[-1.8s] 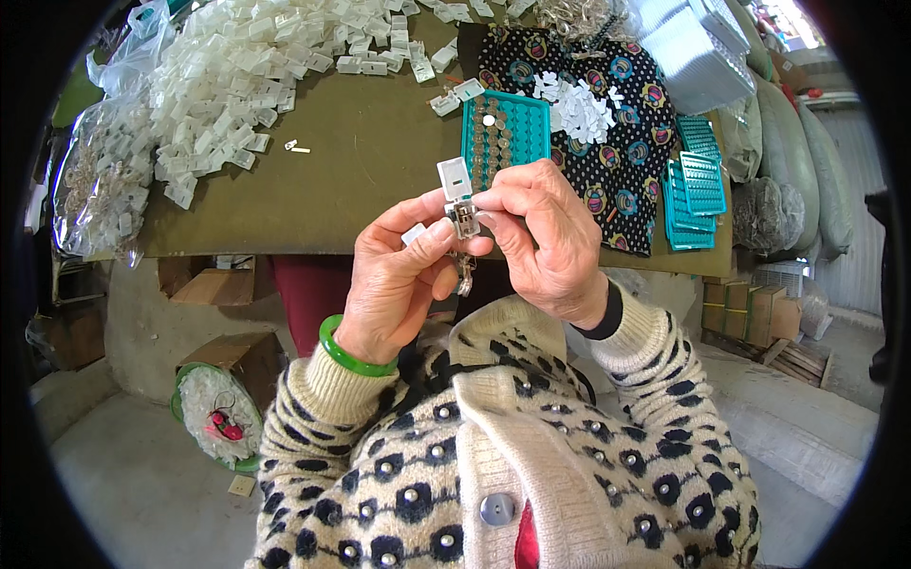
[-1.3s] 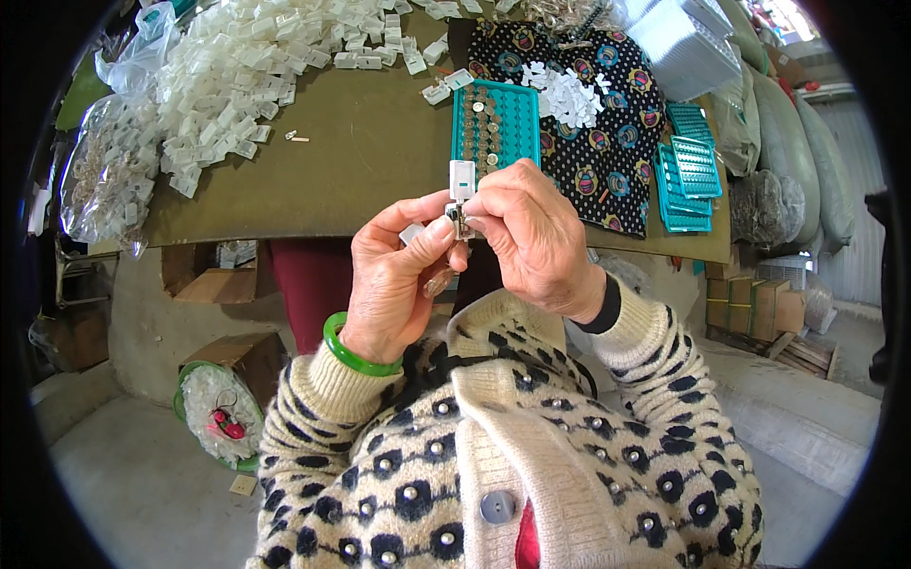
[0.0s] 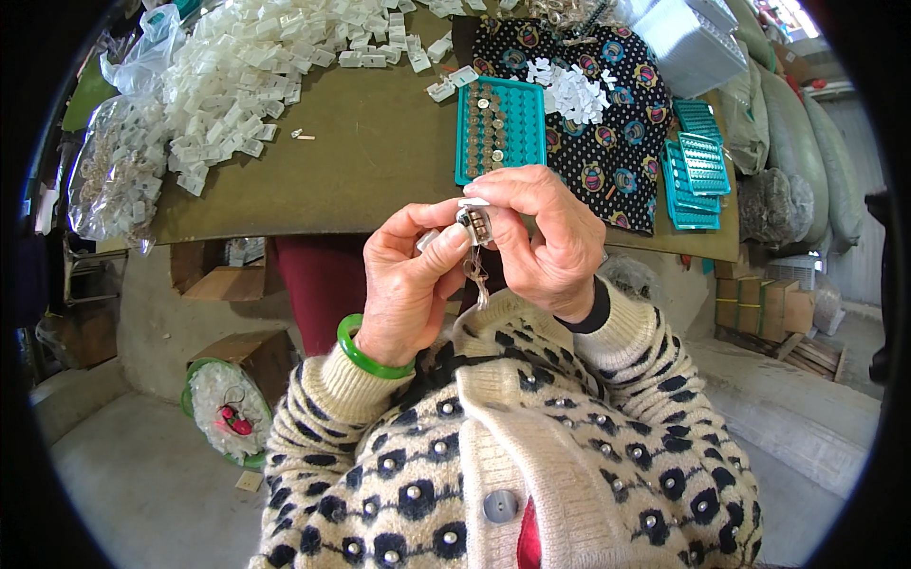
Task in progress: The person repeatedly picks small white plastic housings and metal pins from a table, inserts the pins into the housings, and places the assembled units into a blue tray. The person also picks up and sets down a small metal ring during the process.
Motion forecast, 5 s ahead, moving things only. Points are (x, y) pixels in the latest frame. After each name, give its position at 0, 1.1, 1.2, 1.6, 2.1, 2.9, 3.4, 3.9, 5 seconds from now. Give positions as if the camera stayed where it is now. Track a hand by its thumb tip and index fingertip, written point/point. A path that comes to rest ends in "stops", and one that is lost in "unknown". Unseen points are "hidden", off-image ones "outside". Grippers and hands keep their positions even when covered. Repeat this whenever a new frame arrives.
white hinged plastic housing: (474, 222) (482, 232) (480, 233) (450, 222) (449, 217) (459, 208) (450, 204) (449, 201) (458, 228)
white hinged plastic housing: (427, 239) hidden hidden (410, 231) (411, 223) (413, 221) (408, 218) (406, 216) (414, 240)
coiled LED wire with metal contacts: (478, 280) (452, 279) (447, 277) (477, 259) (472, 264) (482, 251) (475, 243) (474, 244) (479, 274)
left hand: (456, 229)/(459, 208) (455, 241)/(472, 231) (458, 233)/(462, 239) (437, 231)/(428, 205) (435, 217)/(439, 196) (435, 207)/(448, 185) (430, 202)/(441, 179) (427, 200)/(439, 176) (433, 223)/(453, 203)
right hand: (488, 199)/(485, 188) (461, 244)/(471, 215) (458, 244)/(468, 214) (538, 105)/(533, 91) (519, 84)/(513, 78) (515, 96)/(510, 88) (524, 124)/(527, 120) (526, 116)/(530, 112) (484, 217)/(485, 210)

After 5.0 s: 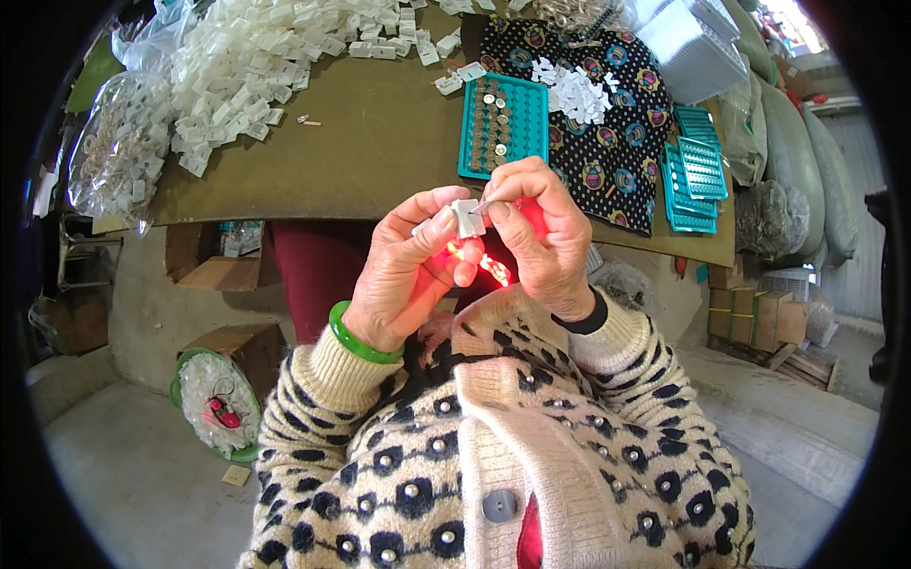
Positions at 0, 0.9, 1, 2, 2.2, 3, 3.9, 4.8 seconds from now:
white hinged plastic housing: (467, 218) (457, 215) (457, 216) (402, 188) (397, 196) hidden hidden hidden
white hinged plastic housing: (421, 228) (408, 223) (406, 223) (408, 145) (407, 155) (396, 150) (370, 139) (380, 169)
coiled LED wire with metal contacts: (487, 265) (472, 258) (470, 258) (453, 216) (446, 217) (437, 193) hidden hidden
coiled LED wire with metal contacts: hidden hidden hidden hidden hidden hidden (448, 66) (478, 203)
left hand: (442, 211)/(462, 193) (436, 199)/(452, 185) (435, 200)/(449, 188) (387, 143)/(421, 153) (396, 157)/(418, 152) (376, 168)/(387, 144) (393, 161)/(387, 146) (411, 182)/(389, 165)
right hand: (493, 208)/(495, 200) (484, 116)/(483, 107) (478, 111)/(478, 105) (433, 159)/(433, 143) (438, 175)/(435, 162) outside (458, 54)/(462, 41) (458, 203)/(464, 193)

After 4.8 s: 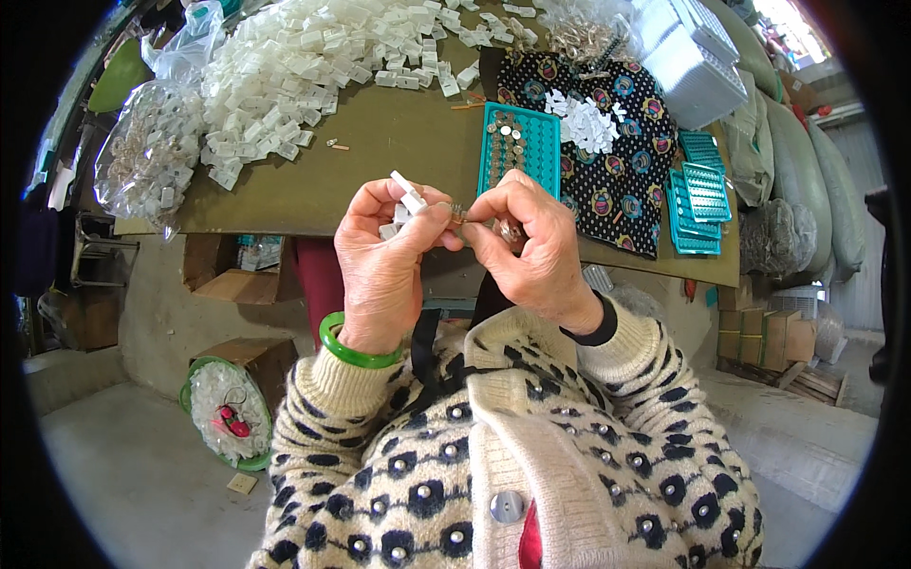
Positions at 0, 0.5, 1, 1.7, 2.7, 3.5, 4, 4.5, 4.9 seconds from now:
white hinged plastic housing: (408, 193) (407, 206) (421, 196) (453, 199) (465, 210) (461, 204) (452, 206) stops
coiled LED wire with metal contacts: (495, 226) (498, 234) (468, 230) (478, 208) (520, 287) (480, 231) (477, 220) (489, 259) (476, 238)
left hand: (436, 207)/(416, 190) (443, 214)/(421, 200) (445, 213)/(437, 198) (450, 232)/(448, 195) (469, 243)/(460, 216) (468, 237)/(454, 211) (465, 226)/(452, 210) (451, 219)/(452, 212) (458, 228)/(439, 200)
right hand: (478, 226)/(483, 217) (482, 227)/(486, 226) (484, 225)/(482, 215) (486, 209)/(485, 201) (494, 218)/(490, 222) (487, 230)/(482, 219) (496, 225)/(484, 221) (491, 233)/(495, 212) (489, 237)/(492, 227)

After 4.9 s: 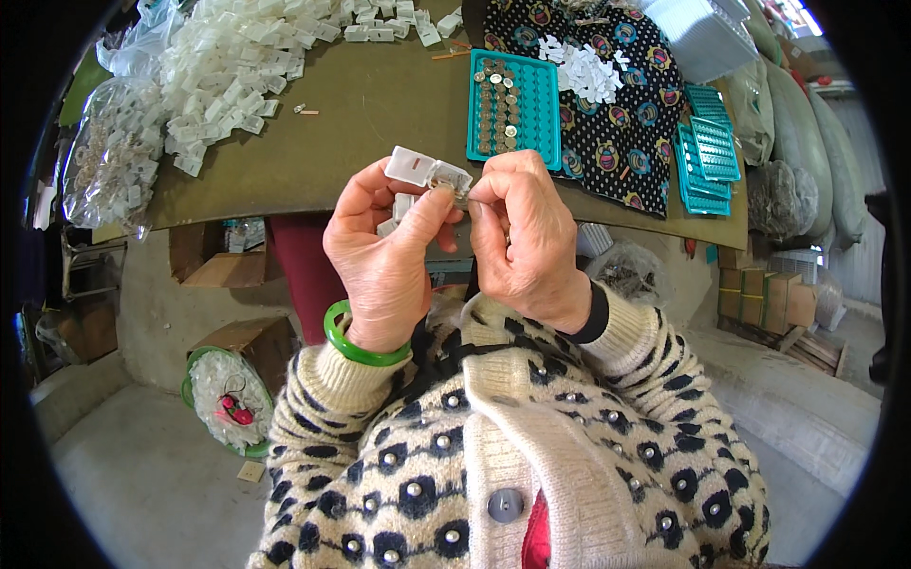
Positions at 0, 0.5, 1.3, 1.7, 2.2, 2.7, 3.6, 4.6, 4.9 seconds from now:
white hinged plastic housing: (428, 172) (426, 176) (434, 176) (440, 193) (442, 210) (452, 186) (460, 164) (456, 189) (457, 161)
coiled LED wire with metal contacts: (464, 203) (464, 214) (469, 253) (467, 248) (466, 251) (475, 251) (477, 248) (484, 253) (478, 238)
left hand: (442, 193)/(419, 163) (433, 196)/(423, 174) (424, 200)/(433, 175) (440, 215)/(442, 192) (443, 236)/(435, 204) (446, 216)/(447, 184) (463, 203)/(455, 166) (456, 201)/(456, 188) (436, 182)/(455, 152)
right hand: (479, 202)/(482, 191) (476, 201)/(482, 195) (509, 194)/(510, 185) (523, 84)/(530, 86) (524, 101)/(532, 99) (526, 89)/(530, 82) (484, 187)/(472, 167) (517, 98)/(514, 88) (520, 107)/(513, 98)

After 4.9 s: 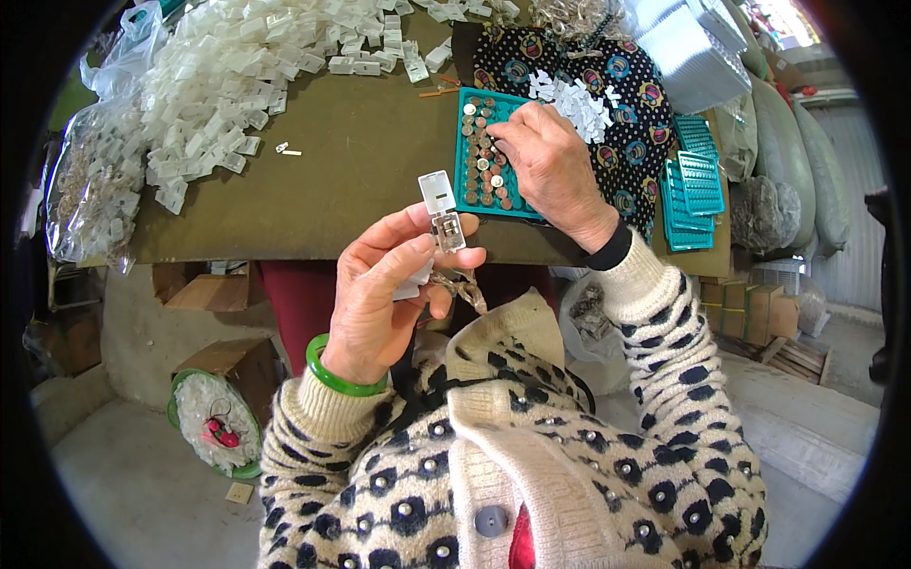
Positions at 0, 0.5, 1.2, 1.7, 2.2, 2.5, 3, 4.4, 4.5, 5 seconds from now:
white hinged plastic housing: (443, 212) (442, 206) (458, 238) (459, 236) (464, 247) (462, 261) (466, 275) (448, 251) (450, 257) (456, 270)
coiled LED wire with metal contacts: (464, 290) (474, 284) (470, 311) (473, 311) (472, 308) (478, 310) (456, 335) (461, 306) (465, 310) (484, 323)
silver button battery: hidden (465, 213) (457, 252) (456, 249) (464, 249) hidden hidden hidden hidden hidden
small clear plastic tab: hidden hidden hidden hidden hidden hidden hidden (539, 104) (525, 159) (469, 266)
left hand: (422, 236)/(441, 201) (424, 234)/(436, 198) (438, 261)/(450, 230) (444, 263)/(452, 234) (438, 258)/(450, 234) (436, 267)/(445, 243) (440, 260)/(446, 265) (426, 249)/(431, 231) (429, 253)/(434, 235) (432, 266)/(448, 242)
right hand: (506, 145)/(500, 136) (478, 211)/(481, 201) (470, 253)/(476, 239) (470, 240)/(452, 191) (479, 222)/(476, 202) (472, 242)/(464, 233) (443, 288)/(452, 252) (547, 98)/(541, 104) (534, 155)/(530, 160) (477, 265)/(483, 256)

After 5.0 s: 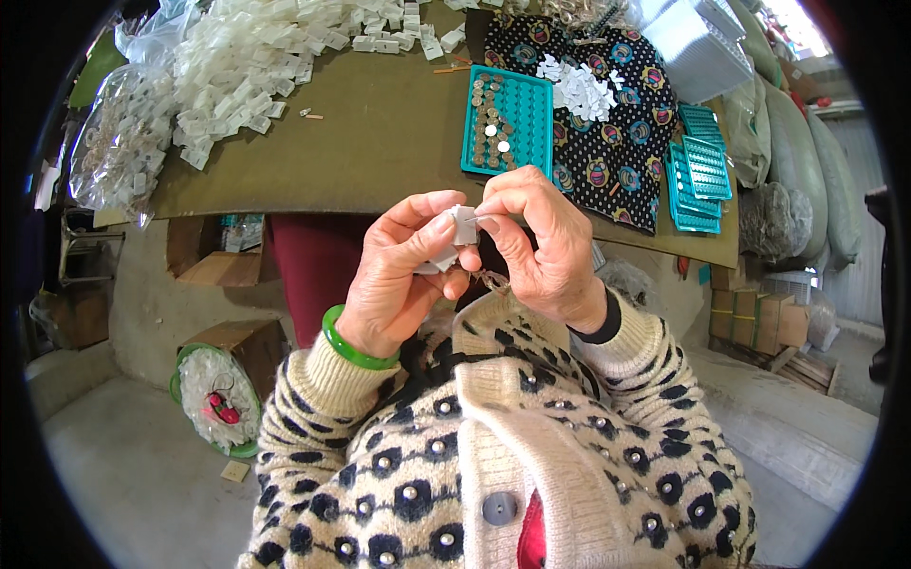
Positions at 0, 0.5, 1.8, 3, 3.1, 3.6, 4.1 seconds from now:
coiled LED wire with metal contacts: hidden hidden hidden hidden outside outside (461, 125)
left hand: (441, 217)/(458, 199) (443, 217)/(462, 202) (112, 103)/(104, 105) (352, 160)/(367, 129) (352, 159)/(366, 129) (360, 134)/(365, 116) (387, 130)/(406, 116)
right hand: (484, 217)/(491, 209) (482, 220)/(486, 214) (517, 239)/(515, 234) (493, 3)/(492, 3) outside outside (465, 111)/(465, 109)

